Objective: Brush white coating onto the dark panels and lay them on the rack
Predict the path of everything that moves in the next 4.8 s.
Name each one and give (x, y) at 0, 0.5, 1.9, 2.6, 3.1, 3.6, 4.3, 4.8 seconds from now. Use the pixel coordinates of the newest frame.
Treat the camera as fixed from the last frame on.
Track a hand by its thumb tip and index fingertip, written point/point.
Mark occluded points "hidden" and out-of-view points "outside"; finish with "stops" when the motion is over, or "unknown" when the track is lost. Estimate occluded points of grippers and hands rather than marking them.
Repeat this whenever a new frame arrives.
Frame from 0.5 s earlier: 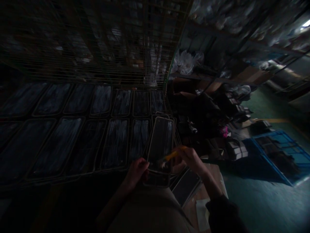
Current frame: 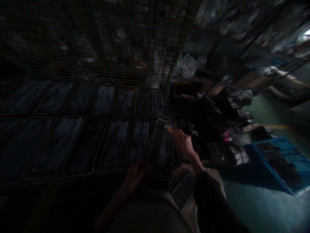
yellow-handled paintbrush: (173, 131) (171, 124) (166, 145) (181, 155) (178, 153) (179, 127) (185, 164) (207, 157)
dark rectangular panel: (162, 147) (162, 146) (161, 147) (163, 147) (164, 145) (165, 146) (168, 146) (170, 147)
left hand: (150, 164)/(147, 169) (150, 164)/(147, 168) (148, 165)/(147, 168) (150, 165)/(147, 167) (150, 165)/(148, 166) (152, 164)/(148, 166) (155, 166)/(150, 167) (156, 162)/(156, 158)
right hand: (176, 135)/(173, 132) (174, 127)/(171, 125) (176, 142)/(171, 143) (191, 150)/(187, 151) (188, 146)/(183, 148) (186, 128)/(182, 128) (196, 161)/(189, 162) (216, 164)/(210, 157)

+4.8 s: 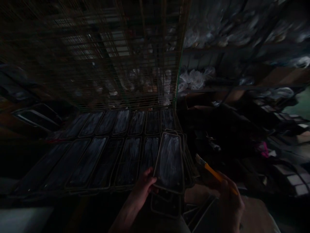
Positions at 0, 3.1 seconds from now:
yellow-handled paintbrush: (215, 173) outside
right hand: (225, 182)/(220, 175) outside

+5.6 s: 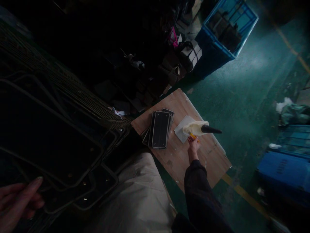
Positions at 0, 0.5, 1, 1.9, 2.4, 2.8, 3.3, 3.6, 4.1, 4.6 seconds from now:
yellow-handled paintbrush: (193, 137) (192, 131) (191, 122) outside outside outside outside hidden outside outside
dark rectangular panel: (46, 136) (46, 136) (39, 141) (48, 146) (45, 149) (36, 152) (34, 153) (40, 149) (37, 152) (32, 150)

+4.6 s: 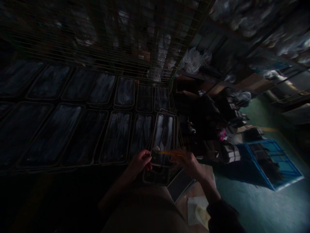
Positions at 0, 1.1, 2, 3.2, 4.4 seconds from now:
yellow-handled paintbrush: (168, 153) (180, 136) (181, 168) (181, 166) (169, 130)
dark rectangular panel: (164, 138) (165, 138) (166, 139) (167, 141) (160, 147)
left hand: (153, 157)/(151, 156) (153, 157)/(152, 155) (154, 158)/(152, 155) (157, 162)/(154, 158) (147, 165)/(147, 161)
right hand: (176, 156)/(169, 151) (187, 133)/(182, 131) (193, 169)/(185, 165) (194, 167)/(188, 164) (173, 138)/(170, 134)

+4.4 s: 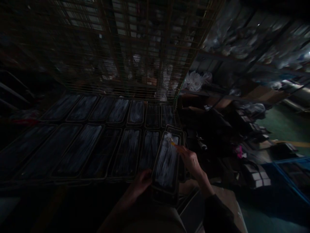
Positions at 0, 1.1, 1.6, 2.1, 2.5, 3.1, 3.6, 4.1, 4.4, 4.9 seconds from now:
yellow-handled paintbrush: (174, 144) hidden (189, 154) (189, 156) (190, 152) (187, 144) (189, 180) (182, 140) (179, 133) (179, 173)
dark rectangular panel: (167, 161) (138, 154) (108, 151) stops
left hand: (155, 179)/(154, 176) (115, 163)/(122, 151) (85, 172)/(87, 164) (84, 172)/(85, 167) (101, 175)/(100, 170) (167, 172)/(161, 177) (167, 171)/(162, 175) (166, 171)/(161, 176) stops

